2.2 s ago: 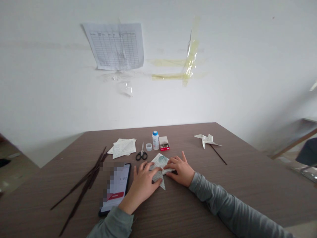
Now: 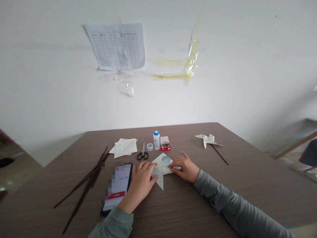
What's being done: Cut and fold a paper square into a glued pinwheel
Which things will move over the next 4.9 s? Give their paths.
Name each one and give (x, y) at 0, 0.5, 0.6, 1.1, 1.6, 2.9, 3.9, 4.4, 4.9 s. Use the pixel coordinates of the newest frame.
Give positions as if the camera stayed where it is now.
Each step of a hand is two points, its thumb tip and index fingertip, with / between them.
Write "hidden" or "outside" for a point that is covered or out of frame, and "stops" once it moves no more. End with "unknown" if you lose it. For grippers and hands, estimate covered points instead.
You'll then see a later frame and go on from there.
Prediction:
white glue bottle with blue top: (157, 140) (157, 140) (157, 140) (157, 140) (157, 140) (159, 139) (167, 151) (165, 153) (165, 153)
left hand: (152, 175)/(157, 166) (148, 175)/(159, 164) (148, 173)/(158, 163) (150, 173)/(156, 161) (148, 173)/(153, 162) (145, 174)/(150, 165) (148, 170)/(155, 166) stops
right hand: (170, 170)/(166, 170) (176, 169)/(164, 166) (175, 170)/(164, 168) (171, 172)/(168, 166) (172, 159)/(165, 153) (167, 142)/(153, 138) (162, 156)/(168, 158) (160, 160)/(167, 161) (160, 160)/(167, 161)

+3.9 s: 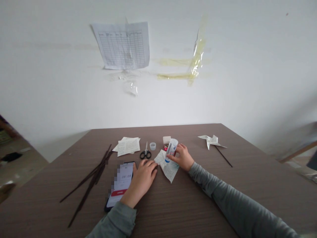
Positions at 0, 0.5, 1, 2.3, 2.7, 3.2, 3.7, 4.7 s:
white glue bottle with blue top: (171, 150) (169, 152) (169, 152) hidden (169, 148) (169, 148) (171, 146) (176, 143)

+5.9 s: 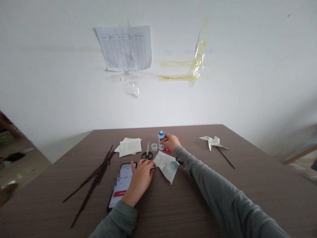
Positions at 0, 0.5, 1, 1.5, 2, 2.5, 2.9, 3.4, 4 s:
left hand: (149, 169)/(156, 168) (149, 169)/(156, 167) (151, 169)/(159, 166) (158, 167)/(161, 165) (160, 172)/(163, 167) (159, 173)/(163, 167) (161, 175)/(163, 166) (161, 175)/(164, 165) (163, 173)/(167, 166)
right hand: (160, 143)/(161, 141) (164, 147)/(162, 142) (173, 174)/(172, 173) (172, 179)/(169, 176) (178, 172)/(169, 172) (174, 169)/(171, 173) (173, 168)/(171, 168) (173, 168)/(171, 172) (174, 169)/(171, 175)

